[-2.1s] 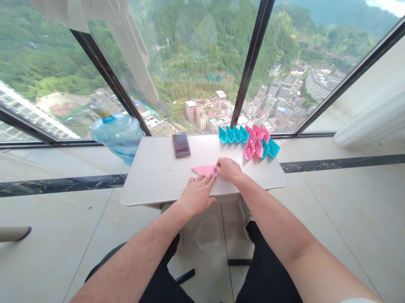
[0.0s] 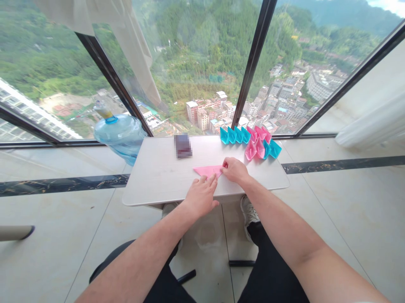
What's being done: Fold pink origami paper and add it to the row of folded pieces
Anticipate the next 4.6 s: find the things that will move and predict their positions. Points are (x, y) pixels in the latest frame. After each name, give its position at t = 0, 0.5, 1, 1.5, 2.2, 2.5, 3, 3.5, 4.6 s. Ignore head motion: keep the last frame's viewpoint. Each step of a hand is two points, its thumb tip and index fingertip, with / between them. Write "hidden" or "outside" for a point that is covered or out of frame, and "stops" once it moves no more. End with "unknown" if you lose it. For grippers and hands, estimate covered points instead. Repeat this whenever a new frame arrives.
pink origami paper: (209, 171) (210, 171) (208, 169) (209, 170) (212, 168) (213, 172) (211, 174) (211, 175) (213, 178)
left hand: (218, 202)/(218, 179) (217, 202)/(218, 178) (220, 201)/(218, 178) (217, 203)/(219, 179) (216, 203)/(216, 178) (210, 179)/(211, 175) (206, 175)/(204, 173) (206, 175)/(205, 171) (200, 174)/(204, 176)
right hand: (223, 168)/(224, 168) (224, 168)/(226, 167) (218, 172)/(219, 172) (221, 167)/(221, 167) (219, 169)/(220, 161) (218, 173)/(219, 165) (218, 175)/(215, 166) (218, 174)/(212, 167) (222, 170)/(220, 173)

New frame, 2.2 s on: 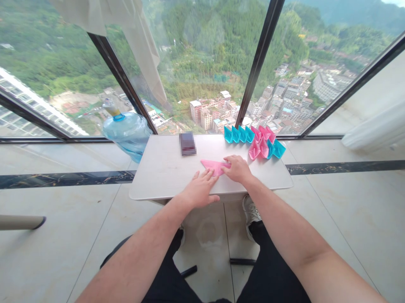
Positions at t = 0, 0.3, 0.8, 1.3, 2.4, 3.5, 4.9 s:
pink origami paper: (216, 167) (216, 170) (215, 173) (214, 173) (216, 177) (216, 178) (215, 173)
left hand: (219, 200)/(219, 176) (213, 176)/(214, 173) (210, 173)/(208, 171) (209, 173)/(208, 169) (204, 172)/(207, 174) (205, 175)/(206, 179) (217, 181)/(211, 173)
right hand: (223, 167)/(224, 160) (222, 171)/(222, 164) (221, 173)/(218, 164) (221, 172)/(216, 166) (226, 168)/(223, 171) (230, 176)/(223, 177) (226, 173)/(224, 175)

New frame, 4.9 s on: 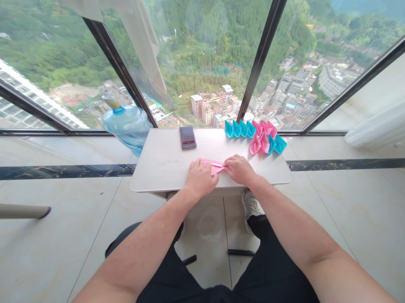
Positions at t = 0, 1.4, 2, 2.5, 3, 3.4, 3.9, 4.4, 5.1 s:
pink origami paper: (215, 167) (215, 174) (215, 176) (218, 177) (218, 174) (216, 175) (212, 175) (214, 167) (213, 162)
left hand: (216, 175)/(211, 167) (204, 168)/(207, 169) (202, 174)/(204, 177) (211, 179)/(215, 171) (209, 179)/(214, 172) (212, 179)/(215, 173) (198, 175)/(194, 177) (212, 171)/(211, 174) (219, 161)/(213, 164)
right hand: (226, 168)/(224, 169) (224, 167)/(221, 169) (229, 173)/(222, 174) (226, 175)/(218, 171) (244, 176)/(237, 166) (217, 178)/(217, 175) (217, 177)/(218, 176) (221, 169)/(220, 169) (214, 168)/(217, 168)

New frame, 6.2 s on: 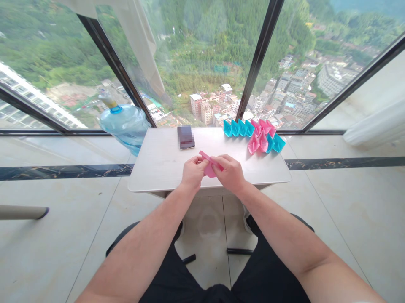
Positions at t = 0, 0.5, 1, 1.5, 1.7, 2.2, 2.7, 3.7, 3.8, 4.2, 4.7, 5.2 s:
pink origami paper: (209, 167) (208, 165) (207, 167) (212, 169) (212, 169) (210, 173) (209, 172) (203, 164) (202, 164) (202, 162) (206, 165) (198, 161)
left hand: (213, 158)/(209, 161) (211, 157)/(209, 162) (209, 156)/(206, 163) (210, 157)/(209, 161) (211, 157)/(210, 160) (208, 155)/(206, 159) (211, 159)/(205, 165) (208, 156)/(203, 162) (207, 154)/(203, 160) (207, 152)/(203, 157) (211, 155)/(207, 160) (199, 150)/(195, 153)
right hand: (215, 164)/(208, 159) (213, 165)/(207, 160) (211, 165)/(206, 162) (212, 163)/(214, 165) (212, 163)/(214, 167) (211, 166)/(213, 170) (209, 165)/(213, 172) (207, 168)/(211, 174) (208, 167)/(211, 174) (209, 165)/(211, 171) (209, 164)/(214, 172) (208, 167)/(212, 173)

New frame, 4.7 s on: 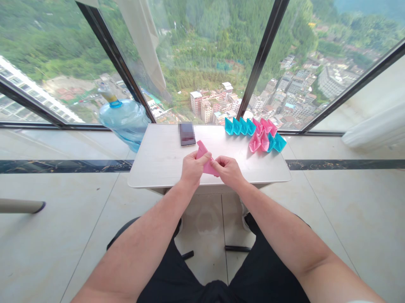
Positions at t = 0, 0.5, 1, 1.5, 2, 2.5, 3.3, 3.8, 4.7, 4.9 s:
pink origami paper: (207, 162) (199, 159) (209, 164) (210, 160) (212, 158) (211, 158) (216, 164) (215, 164) (213, 159) (212, 159)
left hand: (212, 153)/(208, 158) (201, 147)/(196, 150) (212, 152)/(207, 156) (197, 142)/(197, 149) (217, 156)/(210, 151) (217, 156)/(211, 150) (214, 163)/(217, 155) (214, 164)/(217, 156) (213, 155)/(211, 149) (214, 158)/(209, 149)
right hand: (210, 161)/(215, 170) (209, 165)/(213, 171) (214, 162)/(218, 168) (217, 160)/(219, 166) (212, 162)/(213, 165) (212, 160)/(213, 163) (219, 160)/(216, 158) (219, 161)/(215, 161) (221, 166)/(212, 149) (218, 159)/(213, 148)

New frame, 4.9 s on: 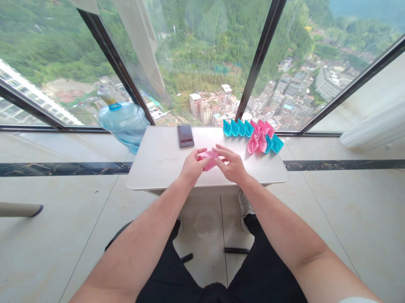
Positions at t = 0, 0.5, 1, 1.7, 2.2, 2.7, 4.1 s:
left hand: (213, 160)/(208, 150) (210, 164)/(213, 151) (207, 156)/(212, 157) (209, 160)/(213, 148) (217, 164)/(215, 161) (217, 168)/(213, 166) (215, 160)/(213, 157)
right hand: (216, 160)/(211, 149) (219, 156)/(217, 152) (213, 161)/(212, 147) (225, 162)/(213, 151) (217, 163)/(215, 154) (213, 166)/(216, 155) (216, 157)/(217, 159)

